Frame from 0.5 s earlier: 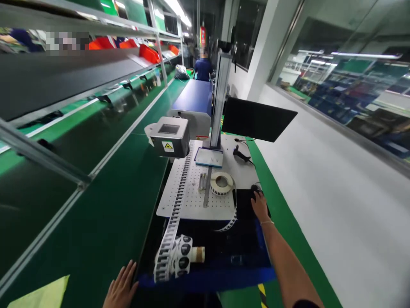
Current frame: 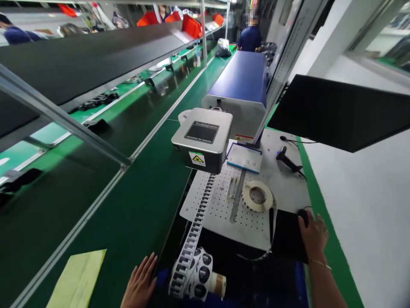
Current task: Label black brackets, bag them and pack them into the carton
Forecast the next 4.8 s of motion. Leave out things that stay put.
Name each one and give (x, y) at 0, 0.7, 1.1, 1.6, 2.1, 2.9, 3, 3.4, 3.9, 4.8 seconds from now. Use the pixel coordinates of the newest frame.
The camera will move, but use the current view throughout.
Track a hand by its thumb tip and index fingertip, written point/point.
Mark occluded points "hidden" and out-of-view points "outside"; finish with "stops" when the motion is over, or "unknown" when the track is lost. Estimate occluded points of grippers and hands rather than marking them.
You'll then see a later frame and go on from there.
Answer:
left hand: (152, 276)/(156, 260) (161, 243)/(163, 228) (176, 211)/(176, 199) stops
right hand: (298, 217)/(305, 211) (278, 235)/(280, 226) (293, 229)/(295, 221) (298, 219)/(301, 212) (293, 218)/(297, 211) (295, 220)/(298, 212) (294, 219)/(295, 211) (265, 297)/(260, 295) (234, 275)/(229, 268) outside/(255, 305)

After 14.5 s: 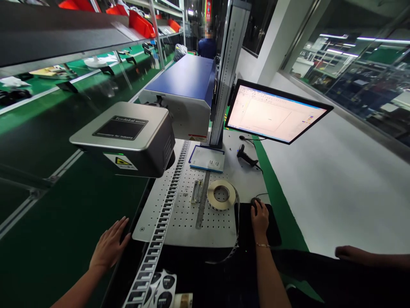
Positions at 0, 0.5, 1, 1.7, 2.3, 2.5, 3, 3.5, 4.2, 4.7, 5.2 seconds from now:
left hand: (128, 233)/(127, 219) (128, 233)/(128, 219) (128, 233)/(126, 219) (128, 233)/(126, 220) (128, 232)/(126, 219) (128, 232)/(127, 219) (128, 233)/(126, 220) (128, 233)/(128, 219) (127, 233)/(128, 218) (164, 206)/(171, 193) (168, 199)/(175, 186)
right hand: (252, 207)/(254, 201) (253, 207)/(255, 201) (252, 207)/(255, 201) (252, 207)/(254, 201) (252, 207)/(253, 202) (252, 208)/(253, 202) (251, 208)/(253, 202) (252, 208)/(253, 202) (243, 274)/(247, 259) outside/(211, 299) outside

